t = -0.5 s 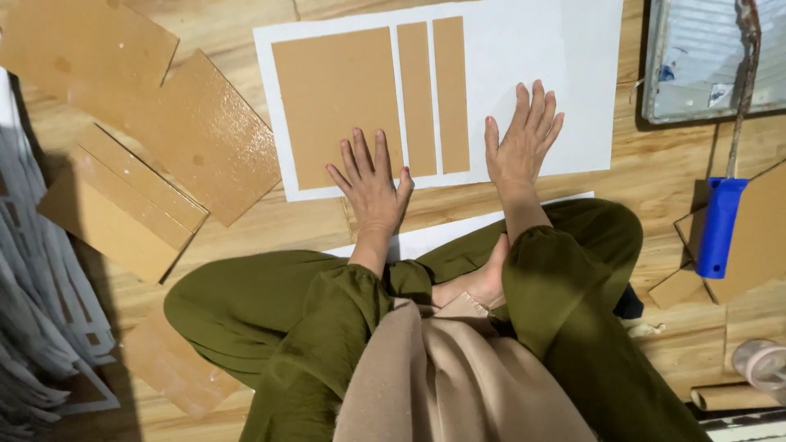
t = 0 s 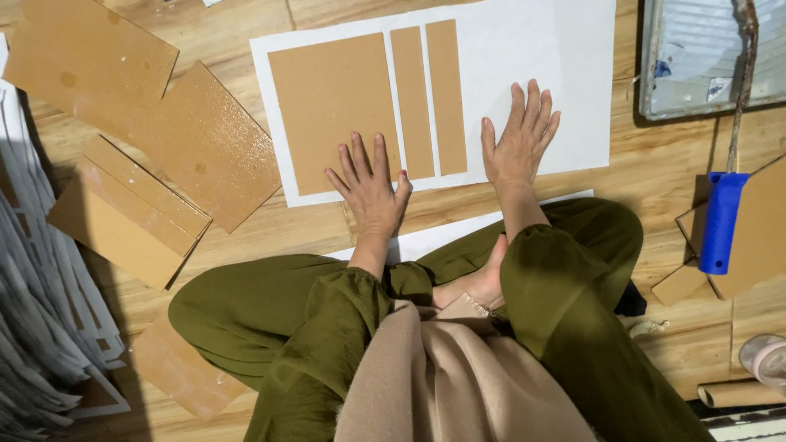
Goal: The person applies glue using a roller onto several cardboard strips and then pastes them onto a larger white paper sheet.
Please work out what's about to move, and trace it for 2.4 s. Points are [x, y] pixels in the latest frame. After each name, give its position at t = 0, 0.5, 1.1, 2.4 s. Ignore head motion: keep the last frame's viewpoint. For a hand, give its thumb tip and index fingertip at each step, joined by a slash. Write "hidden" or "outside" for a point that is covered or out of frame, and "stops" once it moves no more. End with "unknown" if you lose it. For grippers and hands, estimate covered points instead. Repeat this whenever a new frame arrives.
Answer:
left hand: [401, 174]/[377, 136] [395, 154]/[390, 121] [399, 152]/[401, 122] [401, 155]/[397, 124]
right hand: [488, 118]/[516, 87] [468, 132]/[472, 106] [439, 142]/[429, 117] [447, 140]/[445, 111]

